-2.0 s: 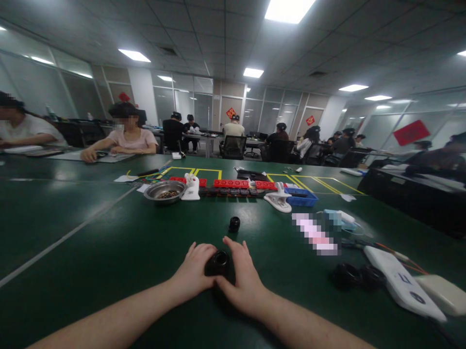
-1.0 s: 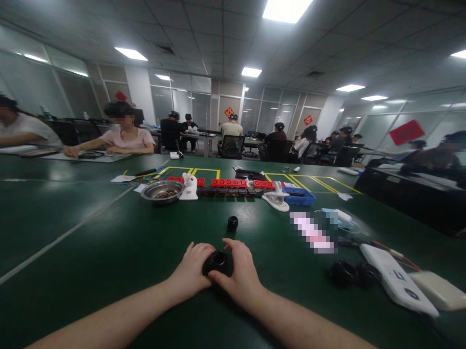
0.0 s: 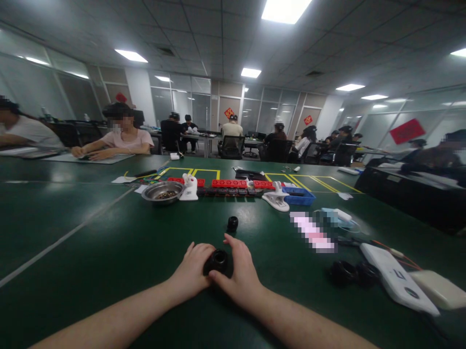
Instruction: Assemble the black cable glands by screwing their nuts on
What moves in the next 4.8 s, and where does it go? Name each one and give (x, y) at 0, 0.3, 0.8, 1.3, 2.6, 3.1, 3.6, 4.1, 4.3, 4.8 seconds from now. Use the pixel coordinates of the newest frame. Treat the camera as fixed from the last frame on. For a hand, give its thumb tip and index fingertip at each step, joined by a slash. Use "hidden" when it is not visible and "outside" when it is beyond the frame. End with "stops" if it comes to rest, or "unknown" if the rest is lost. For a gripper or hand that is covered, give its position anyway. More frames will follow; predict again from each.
right hand: (218, 274)/(225, 238) (222, 272)/(222, 241) (216, 273)/(224, 241) (216, 277)/(221, 240) (222, 273)/(221, 242) (219, 274)/(223, 241) (218, 276)/(221, 242) (218, 277)/(220, 244) stops

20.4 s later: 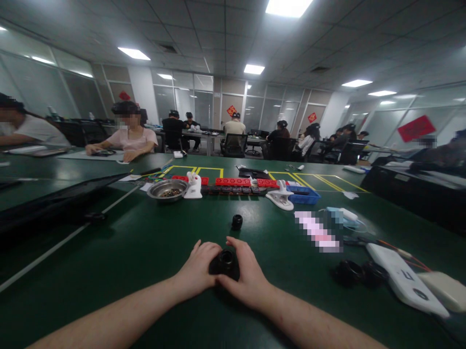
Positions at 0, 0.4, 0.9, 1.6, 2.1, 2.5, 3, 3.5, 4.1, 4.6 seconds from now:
black cable gland with nut: (225, 265) (226, 262) (226, 263) (225, 264) (225, 263) (225, 264) (225, 265) (317, 309) (396, 319) hidden
left hand: (223, 277)/(227, 256) (222, 277)/(227, 257) (225, 277)/(227, 257) (223, 277)/(226, 256) (222, 277)/(226, 257) (222, 277)/(226, 256) (224, 283)/(225, 254) (228, 288)/(228, 253) stops
right hand: (226, 276)/(228, 241) (226, 272)/(229, 242) (225, 274)/(228, 240) (225, 276)/(229, 239) (226, 274)/(229, 238) (225, 277)/(227, 240) (224, 284)/(227, 239) (317, 321)/(310, 268) (383, 317)/(408, 287) unknown

